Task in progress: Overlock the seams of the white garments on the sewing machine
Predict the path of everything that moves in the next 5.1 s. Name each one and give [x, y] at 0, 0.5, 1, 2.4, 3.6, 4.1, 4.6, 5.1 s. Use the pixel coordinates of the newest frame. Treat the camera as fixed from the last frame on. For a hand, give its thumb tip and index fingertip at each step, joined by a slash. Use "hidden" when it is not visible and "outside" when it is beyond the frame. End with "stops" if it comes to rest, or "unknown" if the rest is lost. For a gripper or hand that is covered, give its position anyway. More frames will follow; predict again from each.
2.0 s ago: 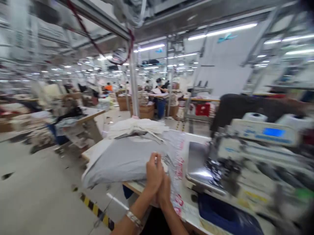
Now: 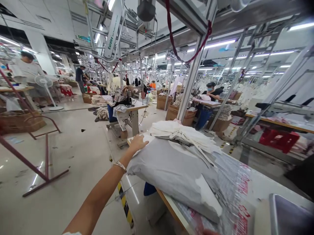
grey-topped stack of white fabric: [174, 171] [172, 170] [188, 193] [188, 197] outside [201, 205] [184, 186] [178, 185]
left hand: [148, 142]/[144, 138] [146, 146]/[141, 143] [151, 174]/[145, 179] outside [144, 159]/[149, 164] unknown

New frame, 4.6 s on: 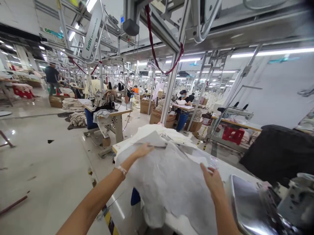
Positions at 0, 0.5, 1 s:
grey-topped stack of white fabric: [172, 183] [167, 181] [155, 174]
left hand: [155, 148]/[153, 145] [141, 144]/[138, 141] [131, 129]/[128, 129]
right hand: [199, 162]/[204, 165] [189, 161]/[195, 158] [173, 173]/[179, 159]

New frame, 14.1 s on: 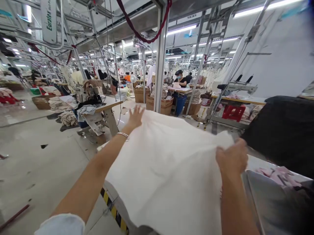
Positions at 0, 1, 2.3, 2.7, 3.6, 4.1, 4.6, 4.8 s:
white garment panel: [169, 170] [164, 169] [173, 183] [178, 185] [178, 187] [178, 188] [186, 190] [187, 192]
left hand: [145, 116]/[143, 108] [136, 161]/[139, 156] [183, 227]/[184, 217] [169, 222]/[170, 221] [107, 192]/[105, 199] outside outside outside
right hand: [222, 145]/[240, 142] [170, 184]/[168, 176] outside/[202, 225] outside/[194, 231] unknown

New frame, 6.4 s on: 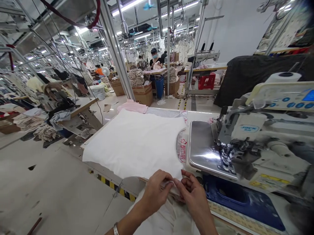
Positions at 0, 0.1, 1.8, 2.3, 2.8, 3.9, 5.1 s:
white garment panel: [135, 144] [135, 144] [100, 148] stops
white garment panel: hidden hidden [132, 162] [145, 163] [158, 164] [154, 147] [155, 155]
pile of white fabric pieces: [164, 222] [164, 222] [164, 222] [164, 222] [164, 222] [164, 222] outside
left hand: [171, 184]/[173, 183] [171, 182]/[173, 183] [104, 138]/[114, 141] unknown
right hand: [175, 177]/[179, 172] [177, 177]/[179, 173] [117, 162]/[119, 162] unknown

